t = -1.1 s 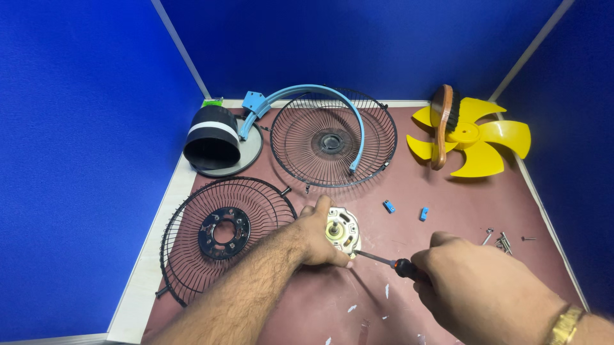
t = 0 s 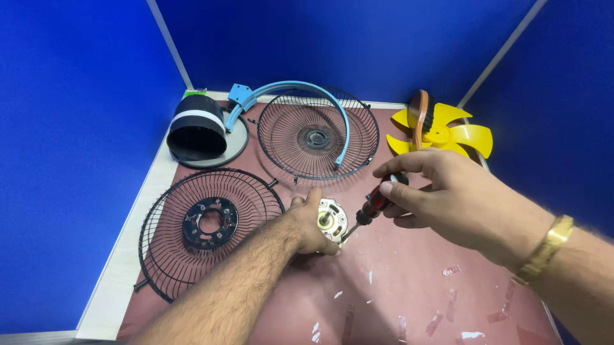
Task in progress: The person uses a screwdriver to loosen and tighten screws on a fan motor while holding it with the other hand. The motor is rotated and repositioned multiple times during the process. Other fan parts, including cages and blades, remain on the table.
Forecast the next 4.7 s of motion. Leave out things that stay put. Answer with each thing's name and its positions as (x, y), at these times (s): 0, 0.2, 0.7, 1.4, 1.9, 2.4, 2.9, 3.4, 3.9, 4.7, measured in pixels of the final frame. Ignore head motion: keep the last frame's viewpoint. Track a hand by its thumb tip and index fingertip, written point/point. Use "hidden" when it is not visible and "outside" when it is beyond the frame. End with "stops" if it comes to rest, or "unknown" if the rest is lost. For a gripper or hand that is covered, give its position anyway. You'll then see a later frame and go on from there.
left hand: (337, 257)/(315, 191) (334, 259)/(318, 192) (363, 229)/(359, 161) (369, 214)/(358, 152) (377, 221)/(361, 140) (367, 209)/(363, 153) (383, 220)/(377, 150) (374, 214)/(365, 154) (376, 226)/(365, 159) (381, 227)/(364, 151)
right hand: (384, 190)/(377, 187) (390, 195)/(377, 189) (379, 188)/(385, 181) (388, 182)/(380, 186) (377, 188)/(376, 180) (374, 187)/(375, 188) (371, 188)/(374, 190) (376, 188)/(377, 187) (370, 182)/(375, 189) (366, 180)/(378, 193)

